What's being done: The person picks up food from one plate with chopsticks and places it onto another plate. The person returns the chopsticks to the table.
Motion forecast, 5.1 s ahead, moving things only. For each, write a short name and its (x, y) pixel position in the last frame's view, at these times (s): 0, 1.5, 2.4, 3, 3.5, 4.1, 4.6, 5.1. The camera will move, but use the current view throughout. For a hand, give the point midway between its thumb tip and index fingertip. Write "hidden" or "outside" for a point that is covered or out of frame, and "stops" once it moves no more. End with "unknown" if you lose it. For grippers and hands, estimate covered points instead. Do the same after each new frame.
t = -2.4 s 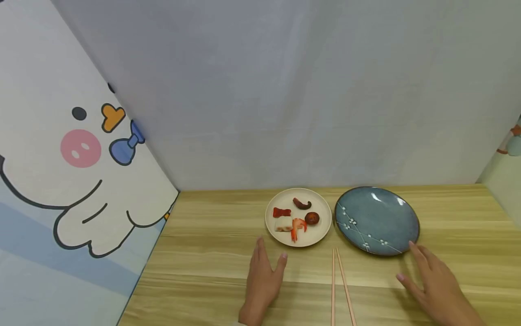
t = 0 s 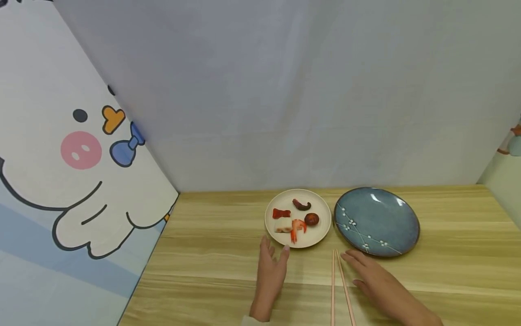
right hand: (339, 261) (330, 260) (325, 267) stops

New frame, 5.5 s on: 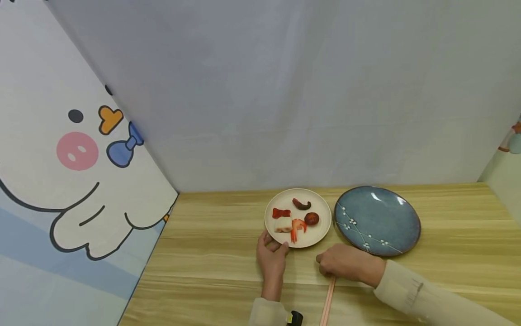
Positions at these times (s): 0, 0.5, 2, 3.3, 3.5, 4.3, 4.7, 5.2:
pair of pink chopsticks: (329, 297) (328, 297) (316, 287) (344, 226) (356, 226) (377, 241) stops
right hand: (325, 266) (327, 268) (331, 262) (324, 243) (326, 246) (330, 237) (329, 240) (331, 232)

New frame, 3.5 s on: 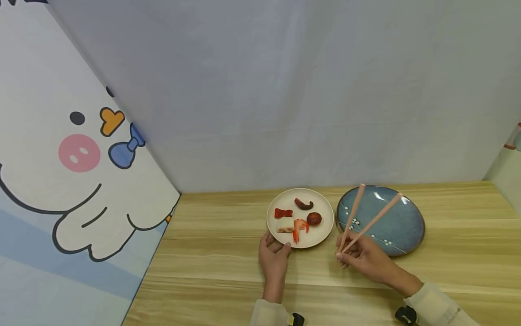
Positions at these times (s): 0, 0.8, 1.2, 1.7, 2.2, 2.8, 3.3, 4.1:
pair of pink chopsticks: (359, 226) (380, 241) (375, 238) (376, 242) (377, 240) (374, 243) (373, 240) (363, 239)
right hand: (329, 246) (332, 238) (332, 240) (334, 232) (337, 233) (334, 229) (333, 226) (324, 226)

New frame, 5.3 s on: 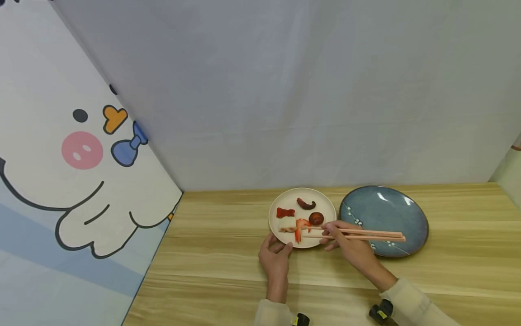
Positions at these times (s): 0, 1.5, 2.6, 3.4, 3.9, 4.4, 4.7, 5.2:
pair of pink chopsticks: (354, 235) (339, 229) (332, 221) (328, 213) (325, 211) (322, 211) stops
right hand: (317, 223) (305, 218) (302, 214) (299, 208) (297, 209) stops

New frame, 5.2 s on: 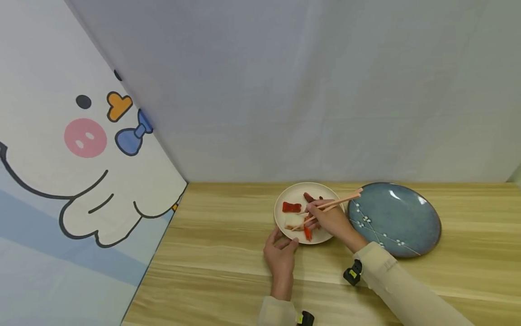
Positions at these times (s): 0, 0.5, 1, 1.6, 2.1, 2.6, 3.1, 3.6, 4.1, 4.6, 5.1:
pair of pink chopsticks: (328, 207) (328, 208) (331, 212) (337, 212) (344, 214) (351, 214) (358, 214) (355, 216) (344, 222) (335, 224) (332, 222)
right hand: (300, 206) (300, 206) (302, 206) (307, 204) (313, 204) (319, 204) (324, 204) (321, 206) (311, 212) (304, 214) (302, 213)

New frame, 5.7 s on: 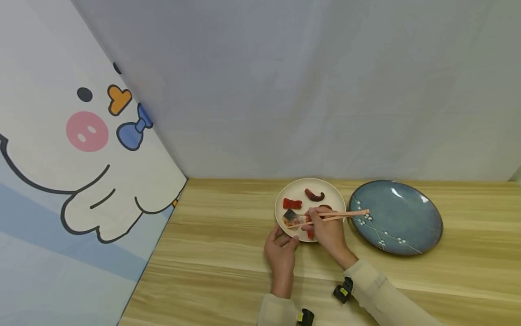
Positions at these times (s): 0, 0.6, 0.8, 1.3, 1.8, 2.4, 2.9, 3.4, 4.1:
pair of pink chopsticks: (331, 216) (336, 217) (337, 217) (338, 214) (333, 213) (335, 211) (344, 210) (356, 209) (369, 211)
fish piece with gray skin: (291, 218) (294, 218) (294, 218) (293, 216) (292, 213) (291, 212) (296, 208) (304, 204) (316, 202)
right hand: (301, 208) (307, 206) (307, 207) (308, 205) (305, 204) (306, 201) (314, 200) (323, 198) (338, 198)

